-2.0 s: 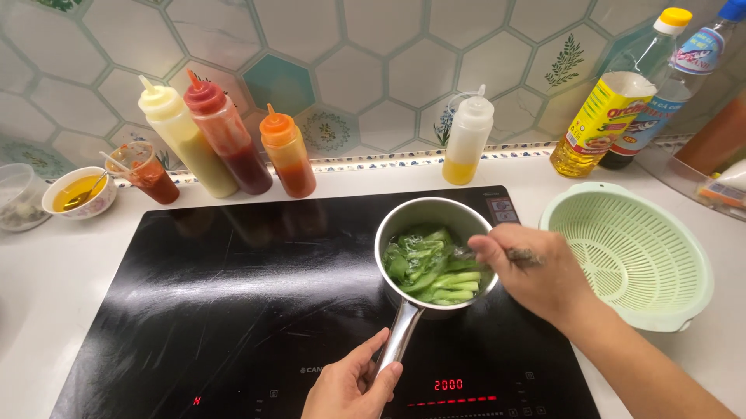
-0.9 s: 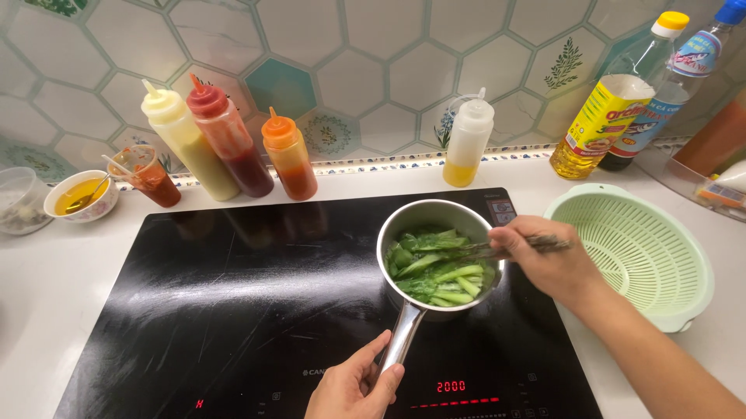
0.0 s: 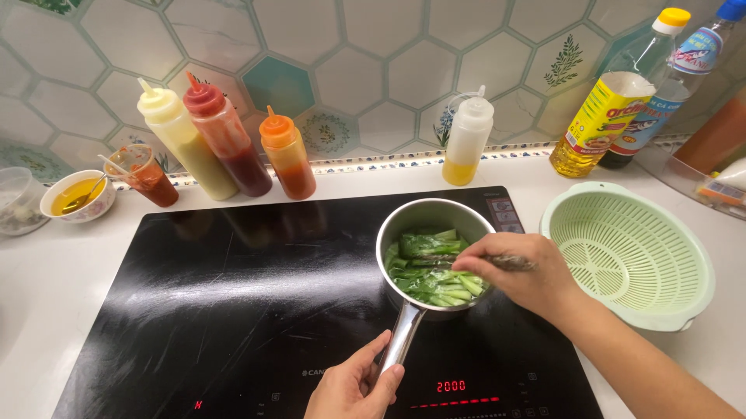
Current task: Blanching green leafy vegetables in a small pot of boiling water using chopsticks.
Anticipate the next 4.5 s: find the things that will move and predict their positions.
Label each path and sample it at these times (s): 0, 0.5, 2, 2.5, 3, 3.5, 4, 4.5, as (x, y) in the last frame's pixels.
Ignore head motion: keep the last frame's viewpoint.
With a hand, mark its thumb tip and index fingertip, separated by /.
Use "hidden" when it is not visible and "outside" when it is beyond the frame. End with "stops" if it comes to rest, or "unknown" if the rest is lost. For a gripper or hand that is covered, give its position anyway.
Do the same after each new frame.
pair of dark chopsticks: (469, 262) (487, 250) (527, 247) (517, 256) (534, 248) (519, 273) (520, 252) (502, 272)
right hand: (466, 261)/(464, 256) (489, 242)/(489, 240) (509, 239)/(508, 249) (511, 241)/(504, 247) (528, 226)/(527, 242) (509, 250)/(511, 263) (512, 233)/(511, 233) (486, 232)/(498, 258)

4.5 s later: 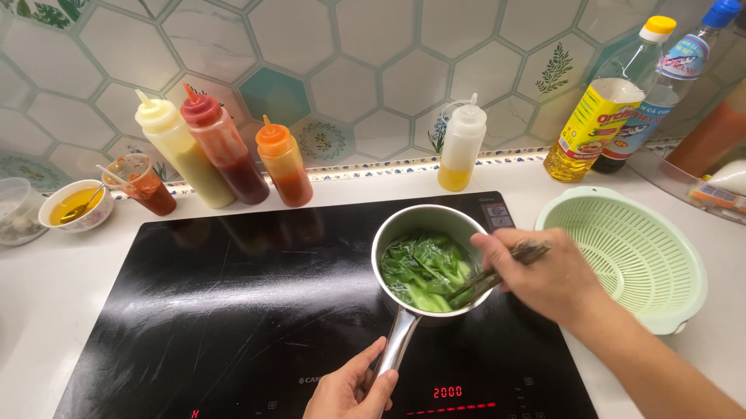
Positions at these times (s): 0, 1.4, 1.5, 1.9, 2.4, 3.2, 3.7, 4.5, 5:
pair of dark chopsticks: (495, 276) (488, 257) (476, 272) (518, 256) (527, 253) (512, 271) (513, 271) (508, 273) (512, 259)
left hand: (391, 378)/(380, 339) (391, 378)/(380, 340) (391, 378)/(380, 340) (390, 377)/(381, 338) (391, 377)/(381, 341) (392, 377)/(381, 341) (391, 378)/(381, 340) (386, 380)/(376, 336) (359, 347)/(351, 316)
right hand: (479, 237)/(492, 262) (475, 242)/(470, 251) (474, 263)/(470, 265) (509, 243)/(503, 245) (520, 238)/(527, 245) (496, 270)/(501, 267) (508, 266)/(507, 263) (503, 254)/(497, 258) (510, 263)/(507, 258)

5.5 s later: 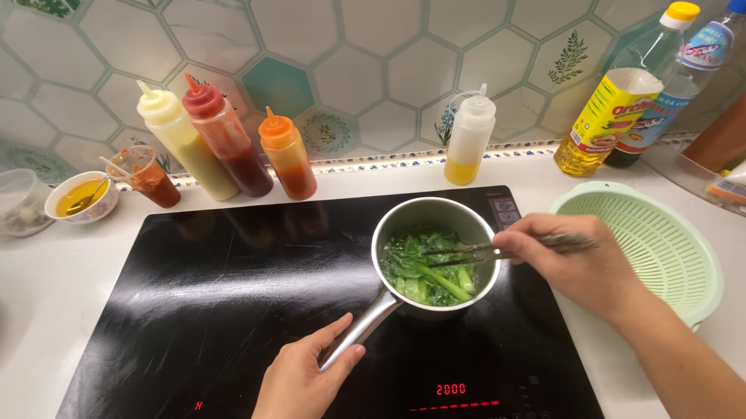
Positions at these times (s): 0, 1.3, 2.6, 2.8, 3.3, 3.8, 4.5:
pair of dark chopsticks: (508, 249) (481, 251) (512, 221) (534, 214) (531, 256) (508, 249) (499, 242)
right hand: (501, 247)/(497, 245) (476, 245)/(472, 243) (549, 184)/(517, 217) (588, 181)/(540, 212) (527, 236)/(528, 249) (495, 237)/(492, 239) (490, 237)/(485, 239)

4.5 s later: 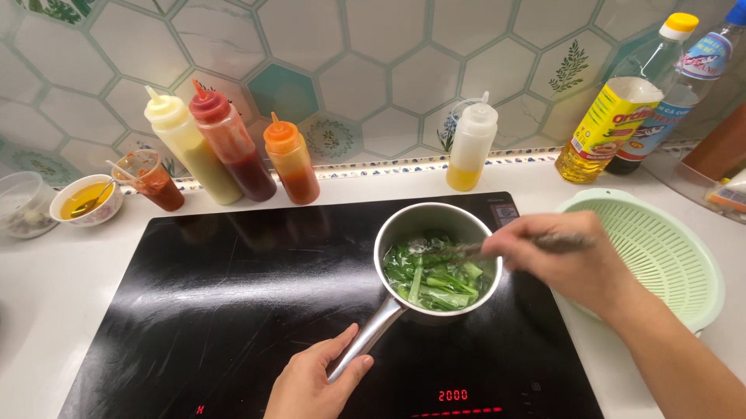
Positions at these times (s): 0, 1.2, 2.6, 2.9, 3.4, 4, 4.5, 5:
pair of dark chopsticks: (507, 248) (488, 265) (518, 249) (490, 256) (535, 241) (531, 242) (510, 258) (483, 270)
right hand: (499, 243)/(493, 245) (490, 250)/(483, 259) (509, 242)/(503, 245) (487, 253)/(482, 250) (525, 220)/(527, 230) (512, 216)/(530, 237) (496, 239)/(492, 239) (475, 276)/(472, 267)

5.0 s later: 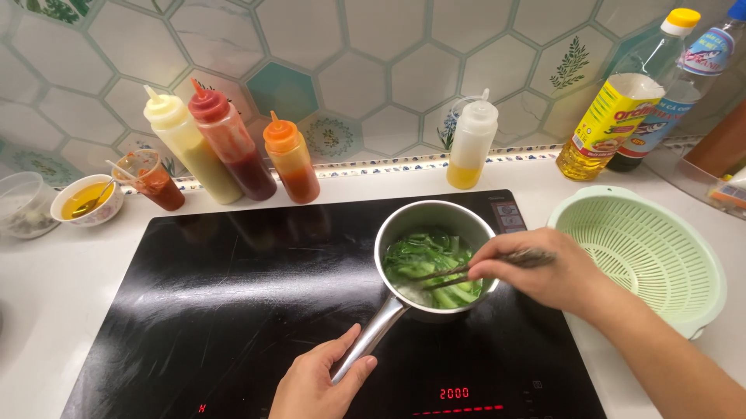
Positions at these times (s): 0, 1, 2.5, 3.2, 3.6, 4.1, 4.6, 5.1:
pair of dark chopsticks: (480, 268) (492, 273) (515, 236) (505, 242) (493, 256) (480, 272) (481, 271) (501, 267)
right hand: (473, 273)/(469, 265) (490, 249)/(491, 255) (508, 235)/(507, 226) (497, 238)/(495, 232) (487, 262)/(484, 255) (483, 275)/(478, 268) (485, 269)/(478, 264) (493, 267)/(493, 261)

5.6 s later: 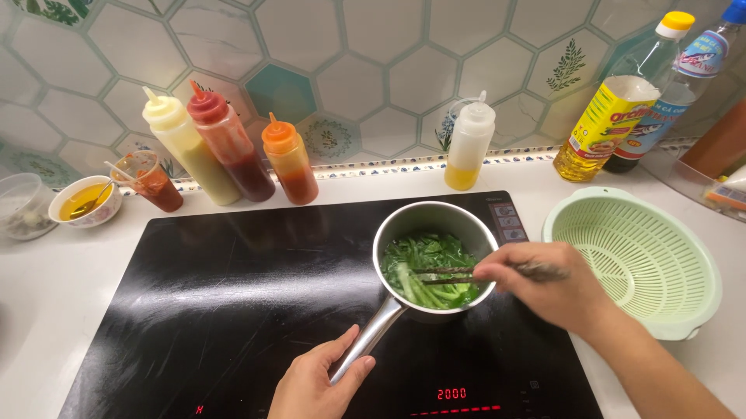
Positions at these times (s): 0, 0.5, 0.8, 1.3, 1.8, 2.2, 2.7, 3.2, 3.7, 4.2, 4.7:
pair of dark chopsticks: (484, 275) (490, 265) (523, 250) (515, 270) (524, 258) (510, 274) (490, 270) (515, 245) (506, 250) (488, 265) (502, 259)
right hand: (485, 272)/(480, 267) (490, 266)/(485, 261) (515, 228)/(519, 240) (510, 245)/(503, 249) (504, 250)/(511, 252) (498, 262)/(497, 262) (492, 261)/(486, 258) (507, 242)/(499, 237) (499, 251)/(491, 247) (487, 264)/(480, 259) (500, 259)/(493, 254)

